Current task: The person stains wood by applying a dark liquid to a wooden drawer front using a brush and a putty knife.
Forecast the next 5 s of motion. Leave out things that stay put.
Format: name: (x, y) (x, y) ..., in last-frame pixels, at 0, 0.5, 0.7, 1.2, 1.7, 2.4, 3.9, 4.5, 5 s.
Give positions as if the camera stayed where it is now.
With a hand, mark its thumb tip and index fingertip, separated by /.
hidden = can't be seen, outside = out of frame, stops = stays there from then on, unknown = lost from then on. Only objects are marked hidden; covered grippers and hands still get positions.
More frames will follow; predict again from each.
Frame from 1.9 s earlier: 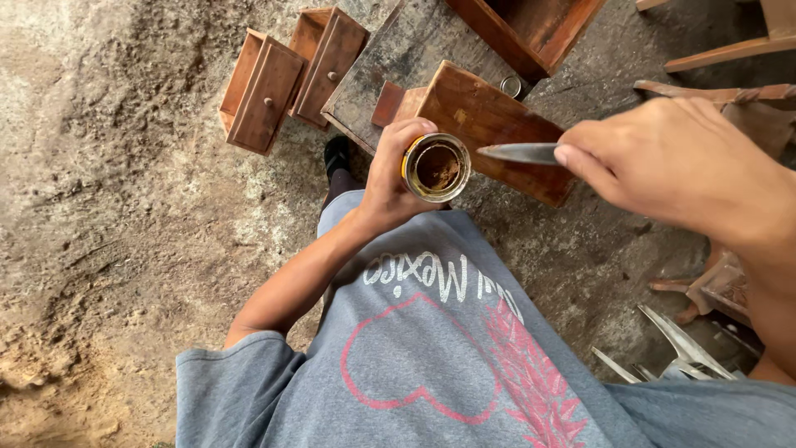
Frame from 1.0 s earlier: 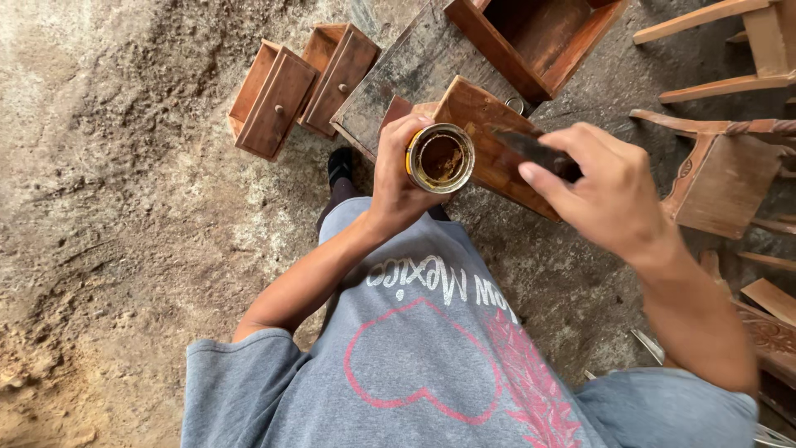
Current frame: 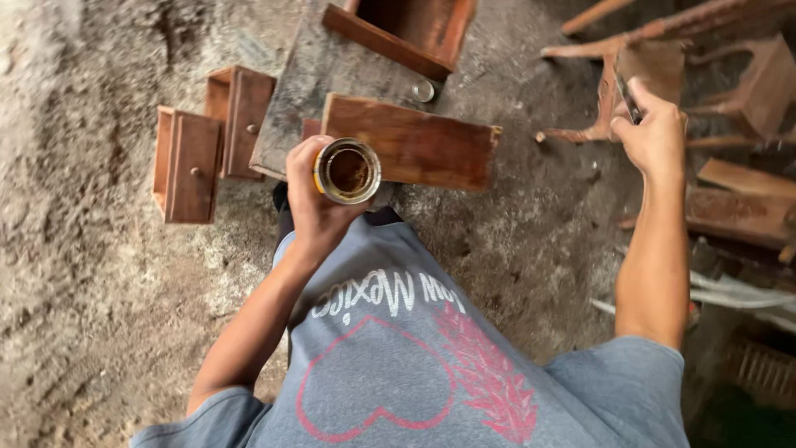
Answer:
open yellow metal can: (347, 172) (351, 164) (332, 167) (321, 167) (318, 165) (309, 167) (323, 170) (302, 163) (322, 164)
pointed knife with dark handle: (627, 97) (455, 156) (388, 184) (368, 185) (383, 171) (371, 171) (350, 171) (399, 175) (370, 180)
left hand: (370, 190)/(328, 144) (374, 188)/(330, 135) (357, 183)/(303, 136) (351, 174)/(289, 144) (354, 173)/(287, 141) (345, 177)/(285, 147) (349, 180)/(295, 147) (336, 176)/(278, 142) (351, 177)/(293, 140)
right hand: (618, 117)/(626, 92) (457, 166)/(462, 136) (404, 197)/(400, 168) (387, 198)/(378, 169) (401, 183)/(395, 156) (394, 188)/(379, 160) (373, 184)/(355, 163) (419, 188)/(395, 169) (395, 196)/(374, 174)

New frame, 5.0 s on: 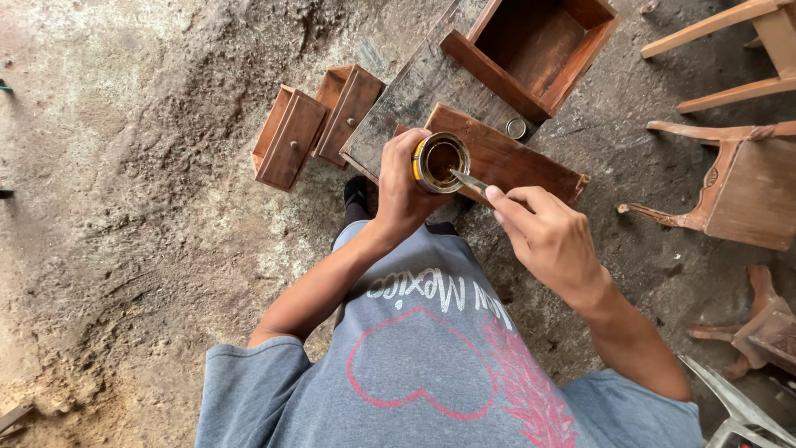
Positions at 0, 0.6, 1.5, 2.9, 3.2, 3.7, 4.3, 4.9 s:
open yellow metal can: (440, 163) (440, 168) (431, 167) (457, 190) (460, 189) (383, 153) stops
pointed knife with dark handle: (481, 189) (479, 193) (537, 184) (503, 191) (498, 188) (531, 179) (465, 178) (470, 176)
left hand: (458, 184)/(428, 134) (456, 185)/(431, 140) (439, 200)/(428, 134) (455, 221)/(455, 156) (457, 218)/(457, 156) (411, 182)/(378, 127) (408, 163)/(369, 117) (410, 169)/(373, 124)
right hand: (497, 211)/(487, 184) (498, 215)/(488, 190) (548, 207)/(551, 186) (526, 206)/(507, 177) (521, 202)/(502, 175) (529, 199)/(541, 172) (477, 195)/(473, 179) (481, 195)/(474, 174)

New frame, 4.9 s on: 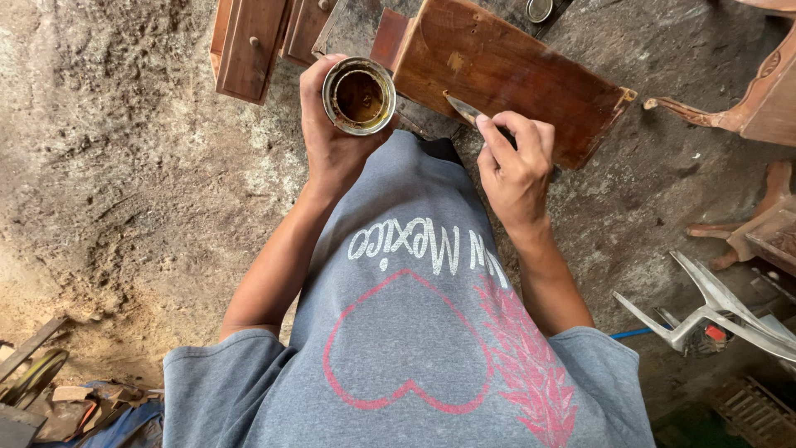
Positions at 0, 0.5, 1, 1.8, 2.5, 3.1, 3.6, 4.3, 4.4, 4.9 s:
pointed knife with dark handle: (476, 117) (478, 110) (476, 104) (475, 108) (475, 108) (468, 113) (471, 117) (468, 121) (466, 124) (500, 102)
right hand: (489, 139)/(481, 115) (493, 133)/(481, 109) (491, 125)/(479, 102) (489, 132)/(477, 108) (486, 132)/(477, 107) (483, 126)/(474, 110) (489, 141)/(479, 118) (481, 146)/(470, 124) (480, 147)/(470, 122) (512, 125)/(510, 102)

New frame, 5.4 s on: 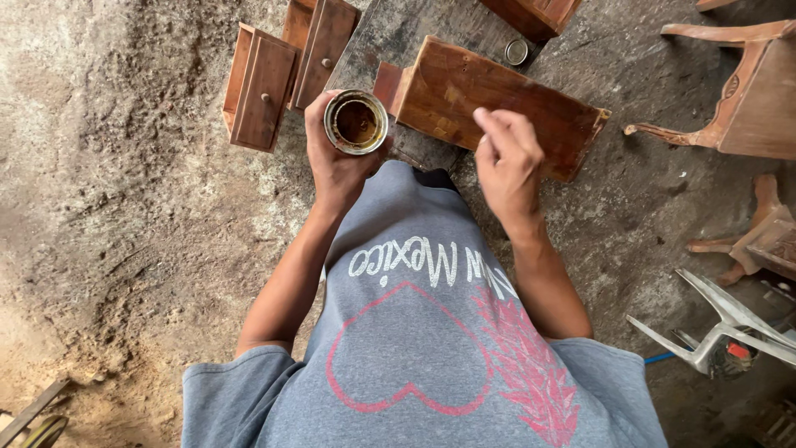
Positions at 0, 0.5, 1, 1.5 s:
pointed knife with dark handle: (478, 118) (455, 134) stops
right hand: (486, 133)/(480, 110) (464, 158)/(456, 138) (460, 158)/(451, 137) (469, 158)/(460, 136)

